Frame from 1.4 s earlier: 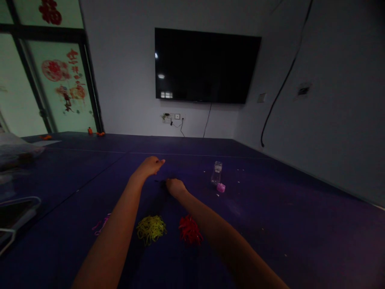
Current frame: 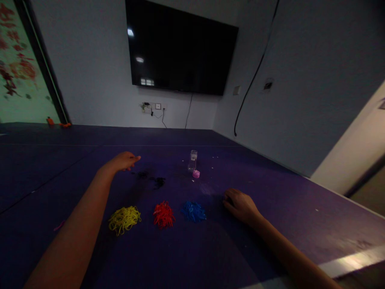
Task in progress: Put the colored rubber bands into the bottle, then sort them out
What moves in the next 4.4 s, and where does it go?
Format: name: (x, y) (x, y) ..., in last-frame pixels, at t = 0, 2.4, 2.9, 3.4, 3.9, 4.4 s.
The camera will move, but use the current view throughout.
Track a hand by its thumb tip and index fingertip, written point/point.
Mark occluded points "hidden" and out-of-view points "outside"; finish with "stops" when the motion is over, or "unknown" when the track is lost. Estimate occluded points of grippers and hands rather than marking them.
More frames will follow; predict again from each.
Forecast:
right hand: (225, 201)/(226, 202) (142, 181)/(141, 177) (138, 186)/(137, 178) (147, 183)/(153, 177) (150, 182)/(153, 178) (154, 179)/(156, 179)

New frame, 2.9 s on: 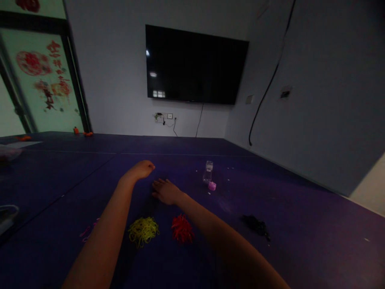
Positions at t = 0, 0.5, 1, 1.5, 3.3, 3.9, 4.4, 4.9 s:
left hand: (154, 168)/(155, 173) (156, 165)/(156, 169) (156, 165)/(155, 168) (158, 167)/(157, 171) (165, 182)/(160, 186) (174, 184)/(174, 188) (152, 161)/(154, 165) (155, 161)/(155, 166)
right hand: (153, 195)/(152, 187) (162, 193)/(167, 187) (164, 192)/(167, 187) (169, 189)/(170, 189) (249, 195)/(247, 206) (204, 189)/(201, 194) (169, 183)/(171, 182) (170, 191)/(167, 193)

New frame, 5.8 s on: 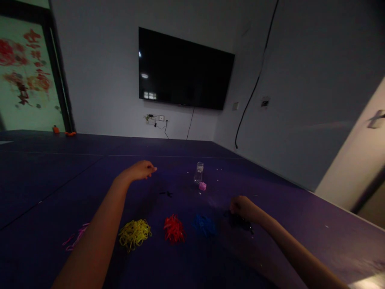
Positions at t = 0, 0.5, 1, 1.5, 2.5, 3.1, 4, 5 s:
left hand: (158, 170)/(153, 175) (157, 169)/(153, 174) (157, 168)/(152, 173) (155, 173)/(152, 175) (162, 195)/(167, 193) (199, 219)/(205, 217) (203, 278)/outside outside/(185, 284)
right hand: (237, 209)/(232, 213) (186, 196)/(183, 192) (163, 195)/(160, 194) (189, 196)/(180, 196) (214, 194)/(208, 194) (204, 211)/(202, 216) (211, 206)/(219, 223) (181, 276)/(192, 277)

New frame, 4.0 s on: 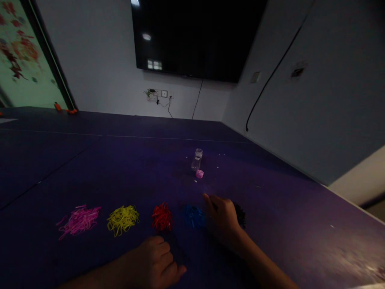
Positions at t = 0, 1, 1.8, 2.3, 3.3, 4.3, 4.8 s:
small clear plastic bottle: (197, 160) (197, 160) (197, 160) (197, 160) (197, 160) (187, 162) (174, 214)
left hand: (183, 267)/(166, 278) outside/(164, 272) (166, 232)/(164, 234) (166, 226)/(168, 228) (159, 211)/(160, 215) (159, 208)/(162, 195) (163, 223)/(167, 205)
right hand: (203, 198)/(210, 213) (159, 267)/(173, 265) (173, 217)/(177, 221) (175, 209)/(174, 210) (182, 197)/(178, 190) (192, 160)/(192, 153) (176, 227)/(174, 199)

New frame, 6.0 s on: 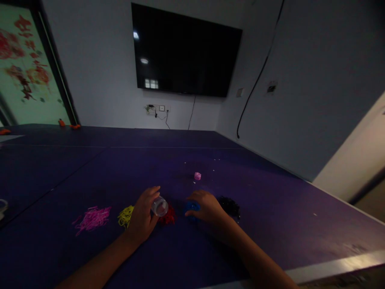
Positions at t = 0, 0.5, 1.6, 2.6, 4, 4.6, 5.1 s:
small clear plastic bottle: (159, 207) (165, 203) (167, 205) (163, 200) stops
bunch of blue rubber bands: (192, 207) (192, 208) (191, 203) (167, 190) stops
left hand: (159, 207)/(160, 195) (161, 207)/(163, 194) (169, 213)/(169, 195) (168, 206)/(168, 203) stops
right hand: (186, 215)/(186, 201) (187, 214)/(186, 204) (193, 195)/(189, 196) (169, 186)/(164, 188) (168, 191)/(166, 186) (168, 189)/(165, 183) (168, 186)/(165, 182)

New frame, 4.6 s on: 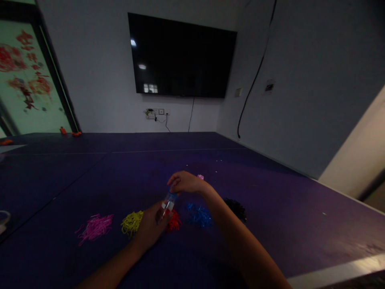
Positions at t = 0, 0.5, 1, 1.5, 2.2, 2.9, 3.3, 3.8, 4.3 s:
small clear plastic bottle: (167, 206) (168, 206) (167, 206) (165, 205) (156, 201) (164, 206) stops
bunch of red rubber bands: (173, 221) (173, 221) (173, 221) (173, 221) (176, 204) (178, 190) (174, 185) (170, 187) (168, 193)
left hand: (173, 212)/(172, 208) (173, 211)/(172, 205) (172, 212)/(172, 206) (171, 209)/(170, 208) (163, 207)/(159, 199) (170, 209)/(168, 200) (172, 211)/(170, 201) (171, 209)/(170, 206) (171, 209)/(169, 205)
right hand: (171, 193)/(167, 187) (171, 190)/(167, 187) (172, 186)/(166, 184) (179, 183)/(172, 181) unknown

